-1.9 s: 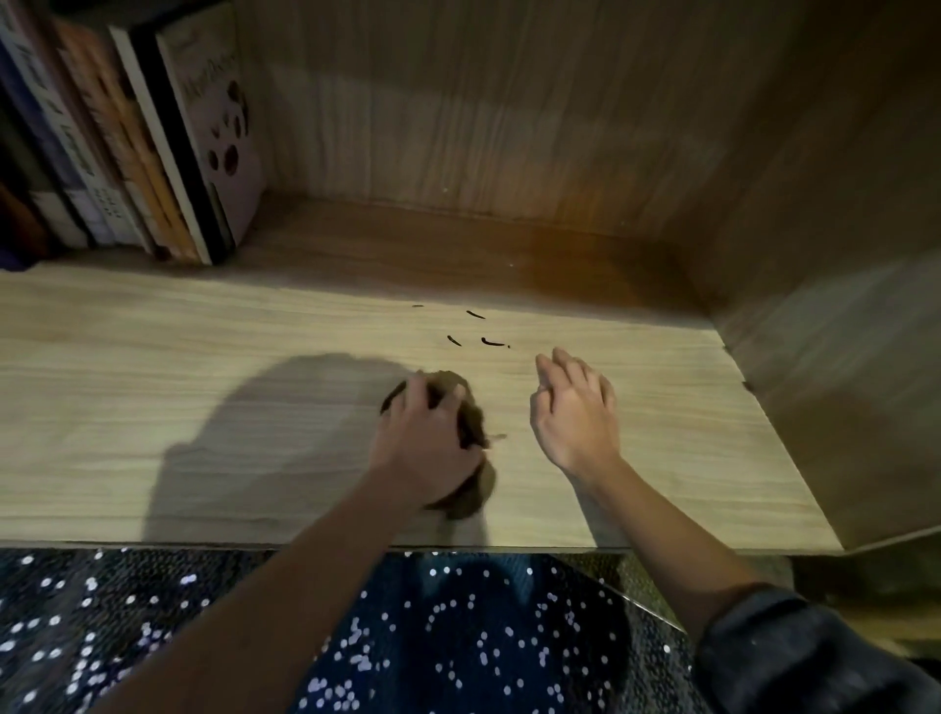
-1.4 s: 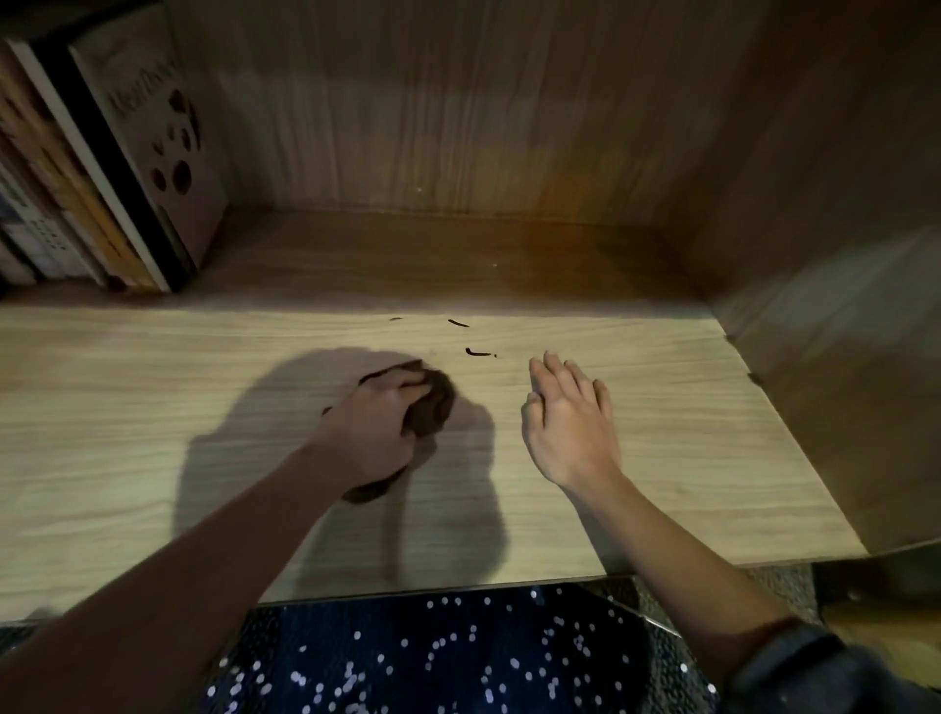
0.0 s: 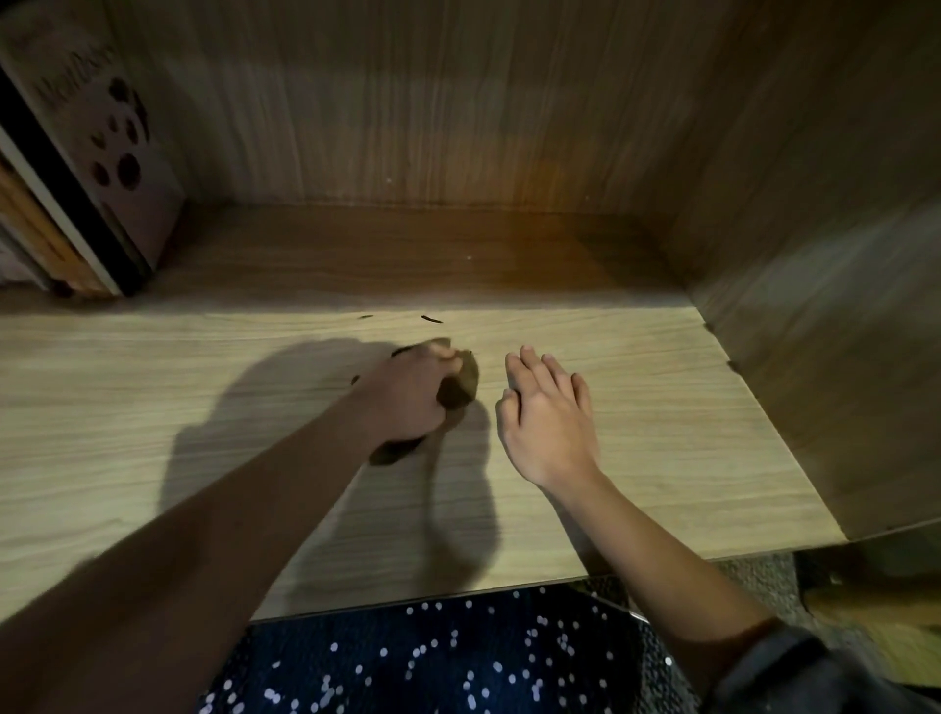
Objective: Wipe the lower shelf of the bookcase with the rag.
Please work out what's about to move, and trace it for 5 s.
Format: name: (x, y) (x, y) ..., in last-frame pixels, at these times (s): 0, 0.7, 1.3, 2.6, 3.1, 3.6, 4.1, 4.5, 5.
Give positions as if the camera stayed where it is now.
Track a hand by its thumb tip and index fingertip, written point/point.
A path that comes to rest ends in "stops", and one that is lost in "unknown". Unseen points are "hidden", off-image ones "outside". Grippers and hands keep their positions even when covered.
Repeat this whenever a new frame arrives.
brown rag: (429, 392) (424, 412) (357, 382) (414, 328) (436, 378) (357, 436) (360, 332) (367, 330) (367, 362)
left hand: (439, 392)/(468, 345) (440, 422)/(469, 370) (365, 384)/(382, 335) (422, 338)/(443, 305) (455, 371)/(470, 331) (274, 422)/(270, 364) (323, 448)/(270, 349) (320, 460)/(268, 351) (317, 457)/(269, 350)
right hand: (508, 386)/(511, 346) (510, 385)/(510, 346) (507, 362)/(504, 346) (495, 355)/(500, 319) (523, 355)/(507, 329) (325, 447)/(328, 425) (345, 333)/(329, 308) (346, 326)/(330, 309) (352, 367)/(319, 339)

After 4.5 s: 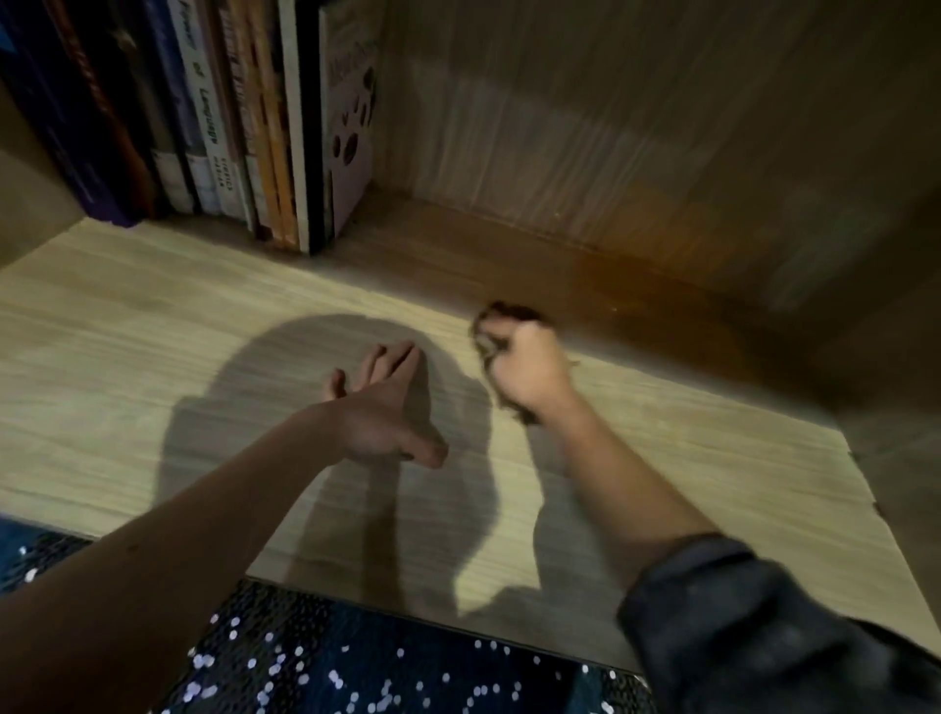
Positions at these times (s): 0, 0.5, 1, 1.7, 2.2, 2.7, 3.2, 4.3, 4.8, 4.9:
brown rag: (509, 350) (503, 382) (536, 375) (487, 378) (700, 528) (773, 557) (658, 413) (860, 610) (894, 653) (800, 619)
left hand: (449, 465)/(420, 343) (445, 461)/(421, 342) (444, 458)/(421, 343) (419, 413)/(413, 339) (464, 541)/(495, 482) (585, 511)/(599, 446) (599, 520)/(590, 385) (694, 605)/(677, 485) (721, 634)/(688, 512) (718, 635)/(688, 513)
right hand: (492, 341)/(479, 320) (488, 383)/(463, 346) (524, 371)/(494, 339) (478, 393)/(441, 360) (693, 524)/(687, 476) (757, 552)/(753, 510) (650, 412)/(646, 383) (873, 614)/(840, 563) (892, 650)/(907, 595) (784, 633)/(787, 556)

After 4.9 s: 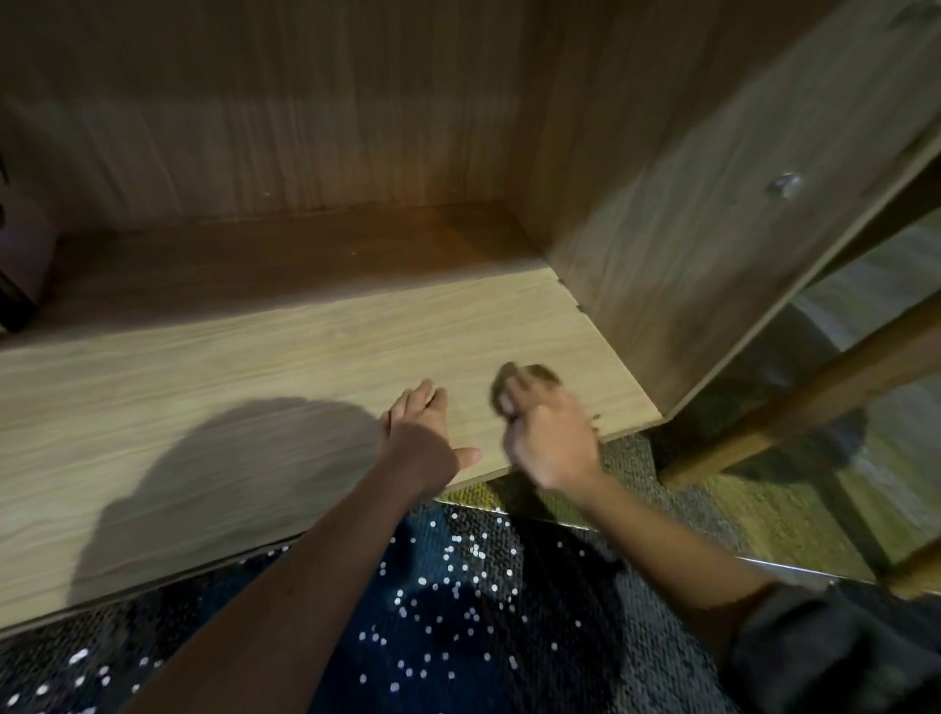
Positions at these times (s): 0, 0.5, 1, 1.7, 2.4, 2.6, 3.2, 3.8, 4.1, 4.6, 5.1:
brown rag: (526, 403) (586, 377) (531, 272) (364, 375) (426, 268) (390, 248) (302, 361) (355, 414) (221, 530) outside (149, 359)
left hand: (480, 443)/(441, 377) (464, 396)/(453, 343) (449, 384)/(416, 327) (310, 378)/(294, 333) (331, 398)/(277, 330) (330, 396)/(278, 325) (312, 405)/(286, 365) (143, 553)/(151, 516) (73, 603)/(104, 529) outside outside
right hand: (518, 417)/(508, 369) (562, 401)/(574, 350) (516, 289)/(535, 245) (380, 416)/(346, 389) (401, 278)/(418, 253) (381, 244)/(372, 236) (333, 375)/(299, 369) (358, 436)/(332, 395) (257, 513)/(208, 498) (12, 585)/outside (154, 362)/(151, 328)

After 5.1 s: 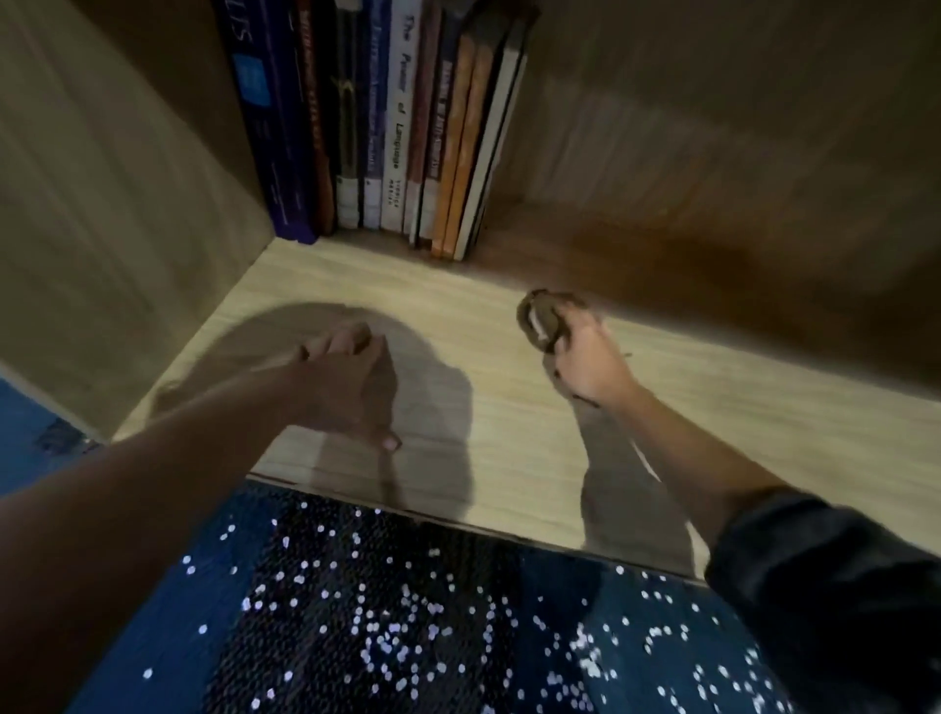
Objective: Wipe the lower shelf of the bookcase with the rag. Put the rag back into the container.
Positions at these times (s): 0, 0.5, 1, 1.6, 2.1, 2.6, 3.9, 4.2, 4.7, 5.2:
brown rag: (550, 327) (402, 306) (253, 316) (383, 476) (475, 588) (724, 506) (621, 503) (737, 408) hidden hidden
left hand: (404, 447)/(382, 329) (345, 411)/(349, 379) (175, 428)/(190, 379) (271, 461)/(312, 422) (436, 459)/(477, 423) (536, 538)/(571, 478) (652, 432)/(655, 451) (730, 331)/(696, 342) unknown
right hand: (561, 333)/(558, 301) (414, 320)/(389, 292) (267, 313)/(234, 290) (434, 492)/(378, 453) (520, 608)/(479, 547) (725, 537)/(720, 488) (645, 528)/(641, 494) (755, 397)/(752, 368) unknown

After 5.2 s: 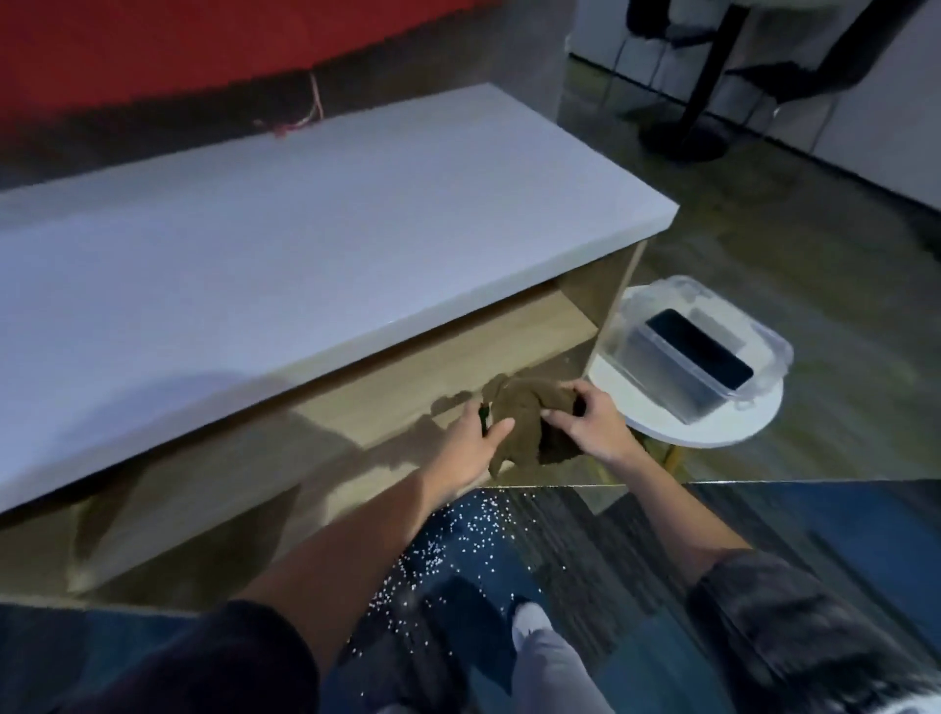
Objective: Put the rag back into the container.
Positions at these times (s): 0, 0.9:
brown rag: (531, 421) (698, 347)
left hand: (514, 419)/(491, 398) (677, 333)/(674, 332)
right hand: (541, 411)/(546, 398) (725, 345)/(715, 334)

